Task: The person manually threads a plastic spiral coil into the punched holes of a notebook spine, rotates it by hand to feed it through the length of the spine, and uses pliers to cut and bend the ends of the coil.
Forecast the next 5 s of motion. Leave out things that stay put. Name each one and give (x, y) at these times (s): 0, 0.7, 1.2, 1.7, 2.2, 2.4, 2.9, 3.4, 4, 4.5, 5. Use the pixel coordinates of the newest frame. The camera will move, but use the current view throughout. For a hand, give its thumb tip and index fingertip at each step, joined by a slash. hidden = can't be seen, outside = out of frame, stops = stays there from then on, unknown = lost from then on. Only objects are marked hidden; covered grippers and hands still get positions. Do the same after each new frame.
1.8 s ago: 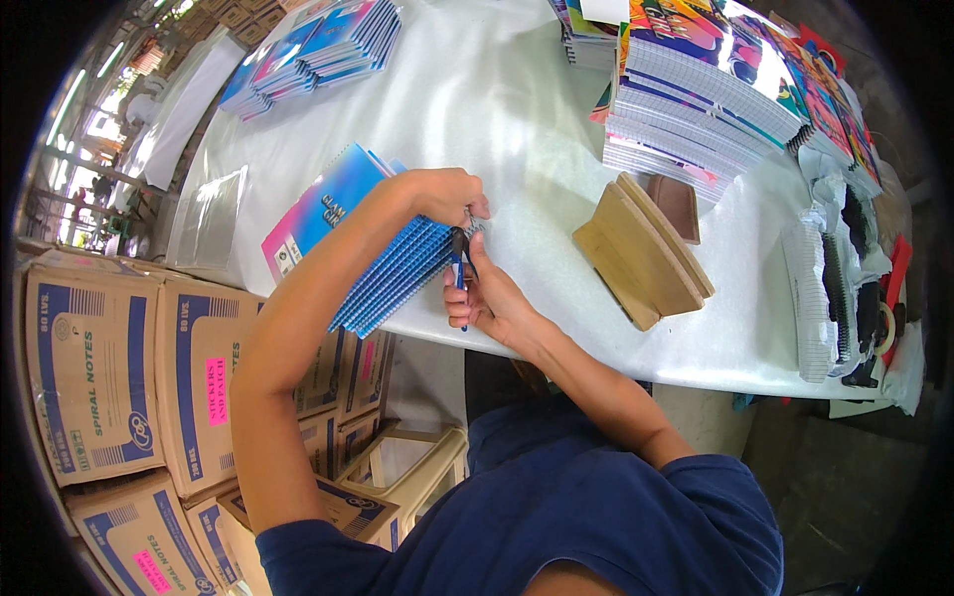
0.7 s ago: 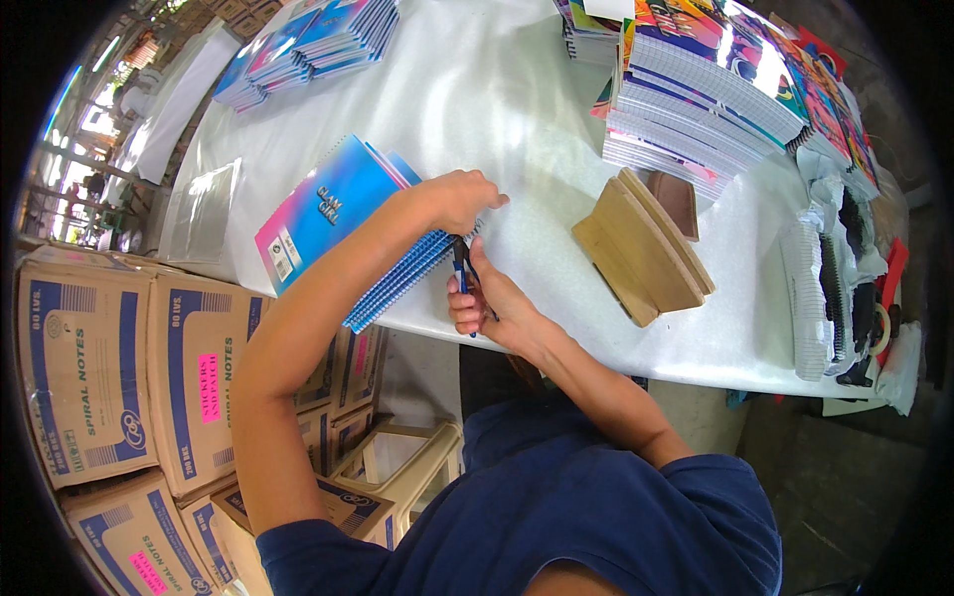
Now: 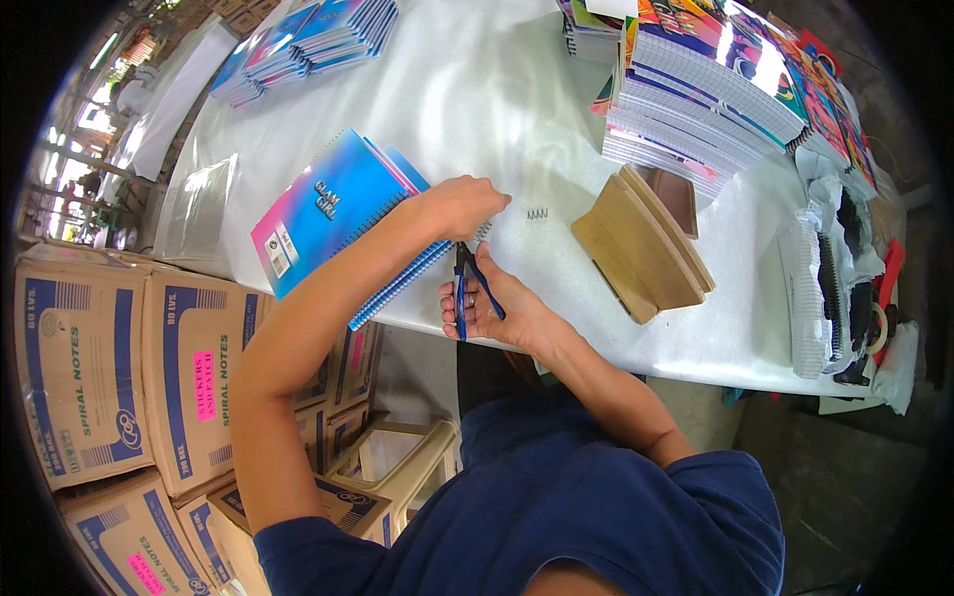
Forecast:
stack of blue and pink spiral notebooks: (343, 223) (353, 226) (353, 226) (353, 226) (353, 226) (353, 226) (353, 226) (353, 226) (358, 230) (339, 203) (326, 208)
blue-handled pliers: (468, 280) (536, 159) (539, 185) (539, 185) (539, 185) (539, 185) (539, 185) (539, 185) (539, 185) (515, 175) (415, 161)
bunch of black coil offcuts: (484, 231) (484, 231) (530, 241) (469, 242) (501, 252) (512, 262) (708, 248) hidden hidden hidden hidden
left hand: (465, 219)/(493, 204) (507, 223)/(521, 180) (493, 238)/(473, 189) (439, 284)/(426, 249) (462, 299)/(448, 256) (491, 292)/(486, 237) (440, 316)/(441, 281) (369, 348)/(346, 327) (379, 299)/(320, 298) (364, 270)/(293, 278) (367, 195)/(345, 170)
right hand: (483, 238)/(447, 290) (521, 175)/(549, 179) (511, 189)/(512, 171) (465, 266)/(468, 225) (510, 266)/(506, 243) (508, 276)/(507, 253) (674, 201)/(684, 221) (884, 172)/(882, 184) (810, 128)/(808, 112) (520, 206)/(525, 166) (448, 188)/(407, 169)

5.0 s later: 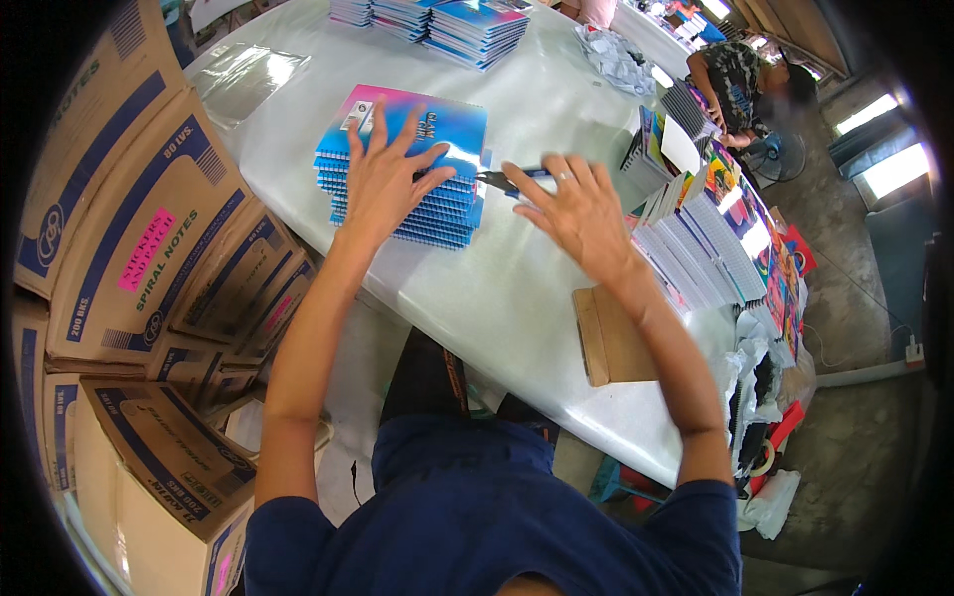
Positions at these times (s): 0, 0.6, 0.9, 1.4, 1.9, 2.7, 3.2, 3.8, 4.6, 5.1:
blue-handled pliers: (513, 179) (491, 183) (494, 176) (489, 188) (495, 174) (491, 189) (486, 200) (487, 208) (487, 210) (494, 218)
left hand: (447, 176)/(440, 144) (454, 175)/(452, 150) (456, 191)/(457, 151) (457, 195)/(461, 153) (454, 190)/(461, 152) (452, 204)/(463, 150) (445, 213)/(465, 150) (445, 217)/(465, 147) (448, 215)/(469, 147) (450, 227)/(472, 161)
right hand: (524, 214)/(509, 180) (525, 195)/(503, 182) (520, 183)/(494, 172) (522, 199)/(506, 184) (522, 177)/(490, 165) (518, 192)/(485, 182) (512, 202)/(489, 190) (511, 211)/(488, 198) (514, 209)/(494, 200) (517, 222)/(486, 210)

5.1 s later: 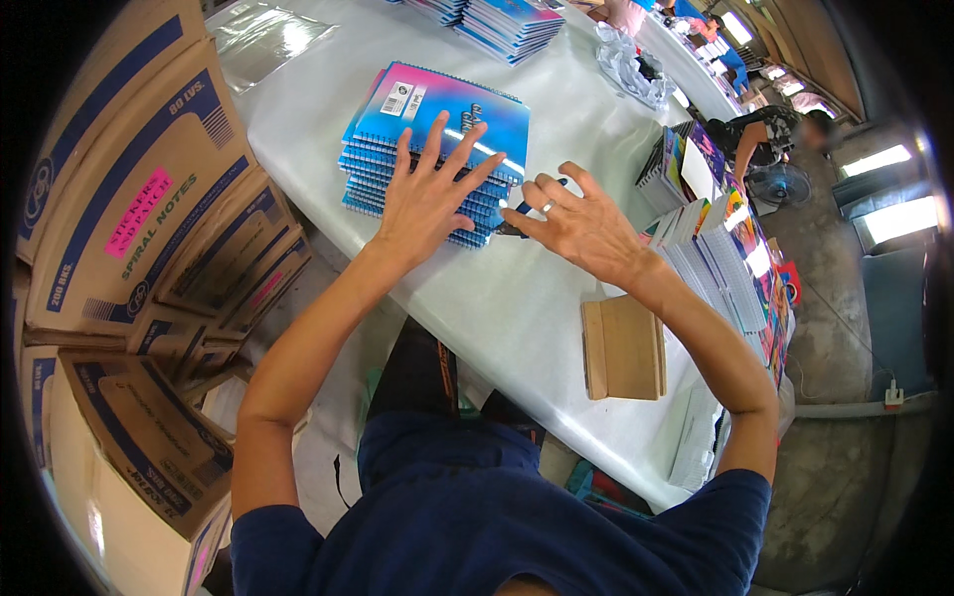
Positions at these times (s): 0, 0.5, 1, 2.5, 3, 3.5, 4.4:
blue-handled pliers: (517, 221) (510, 225) (502, 236) (502, 230) (505, 233) (501, 235) (491, 248)
left hand: (467, 223)/(502, 158) (463, 227)/(500, 157) (461, 227)/(498, 160) (460, 234)/(495, 163) (461, 234)/(495, 162) (460, 240)/(493, 163) (459, 246)/(492, 169)
right hand: (541, 228)/(511, 212) (546, 241)/(529, 215) (537, 253)/(534, 237) (534, 240)/(505, 223) (529, 245)/(516, 229) (532, 240)/(496, 229) (521, 253)/(508, 239)

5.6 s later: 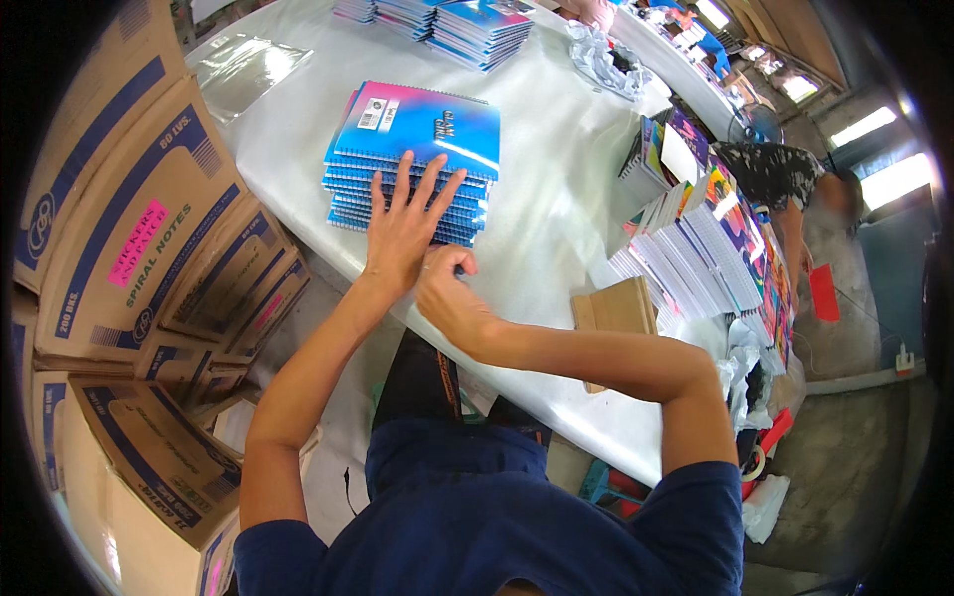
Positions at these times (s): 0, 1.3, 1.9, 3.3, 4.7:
stack of blue and pink spiral notebooks: (413, 156) (435, 141) (472, 132) (537, 87) (558, 71)
blue-handled pliers: (458, 270) (567, 247) (567, 247) (567, 247) (517, 268)
left hand: (450, 239)/(462, 171) (370, 156)/(359, 156) (427, 81)/(433, 105) (474, 126)/(440, 78) (476, 106)/(464, 74)
right hand: (461, 274)/(468, 264) (513, 87)/(507, 102) (540, 118)/(511, 132) (522, 147)/(544, 135) (497, 285)/(517, 262)

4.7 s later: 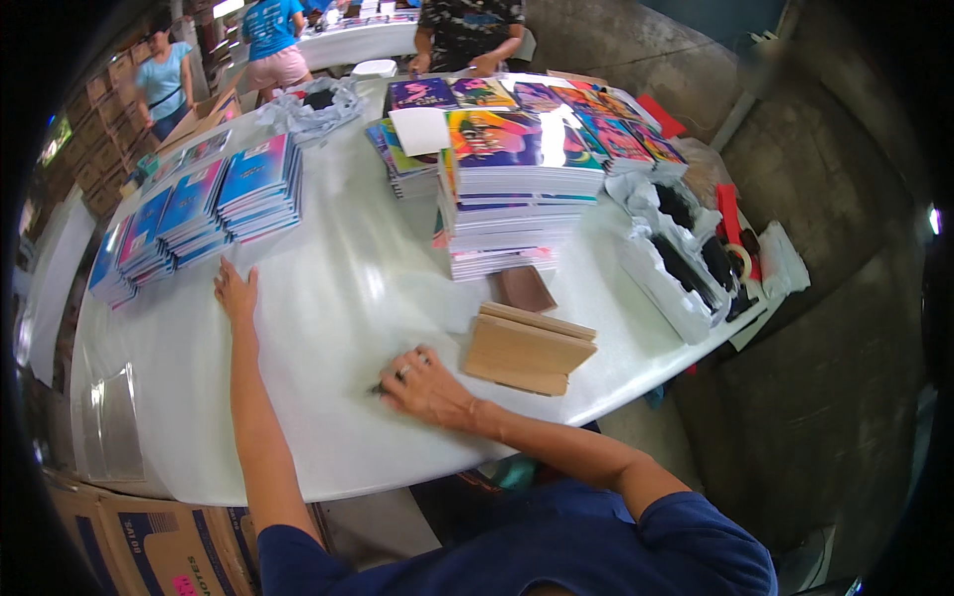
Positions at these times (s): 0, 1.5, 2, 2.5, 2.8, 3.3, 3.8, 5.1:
blue-handled pliers: (388, 386) (655, 312) stops
purple illustrated notebook: (522, 140) (518, 246) (544, 300) (518, 328) (515, 327) (515, 327) (492, 334) (489, 337)
long black spiral coil: hidden hidden hidden hidden hidden (675, 213) (635, 305) (644, 309)
left hand: (252, 270)/(220, 258) (433, 258)/(440, 239) (481, 309)/(485, 280) (487, 367)/(401, 305) (420, 365)/(330, 317) (476, 335)/(446, 268) (571, 317)/(571, 279) (571, 325)/(574, 284)
right hand: (393, 404)/(386, 375) (601, 258)/(591, 244) (578, 316)/(576, 302) (541, 364)/(552, 311) (648, 240)/(648, 231) (658, 220)/(658, 214) (591, 309)/(584, 297) (598, 319)/(590, 309)

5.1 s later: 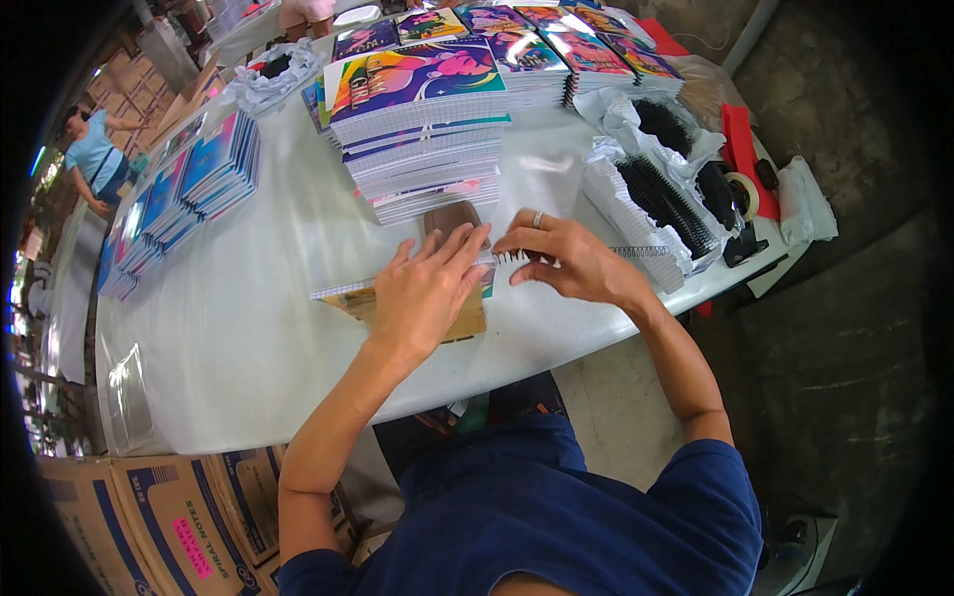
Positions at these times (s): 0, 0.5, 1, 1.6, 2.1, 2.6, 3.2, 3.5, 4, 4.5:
long black spiral coil: (578, 253) (574, 257) (539, 289) (537, 282) (533, 268) (518, 264) (499, 266) (490, 258) (481, 259) (477, 260)
small brown pad: (450, 222) (450, 222) (451, 232) (445, 227) (490, 223) (497, 235) (455, 252) (443, 249) (445, 239) (423, 242)
left hand: (483, 272)/(485, 224) (488, 281)/(492, 231) (512, 306)/(520, 242) (503, 305)/(522, 245) (478, 291)/(449, 193) (471, 287)/(445, 190) (449, 286)/(418, 192) (438, 284)/(404, 190) (425, 285)/(387, 193) (412, 286)/(367, 196)
right hand: (513, 266)/(504, 253) (515, 273)/(515, 259) (479, 250)/(453, 233) (468, 252)/(448, 235) (501, 243)/(470, 223) (531, 240)/(488, 230) (489, 251)/(460, 239) (483, 240)/(452, 234) (470, 238)/(445, 230) (434, 247)/(423, 238)

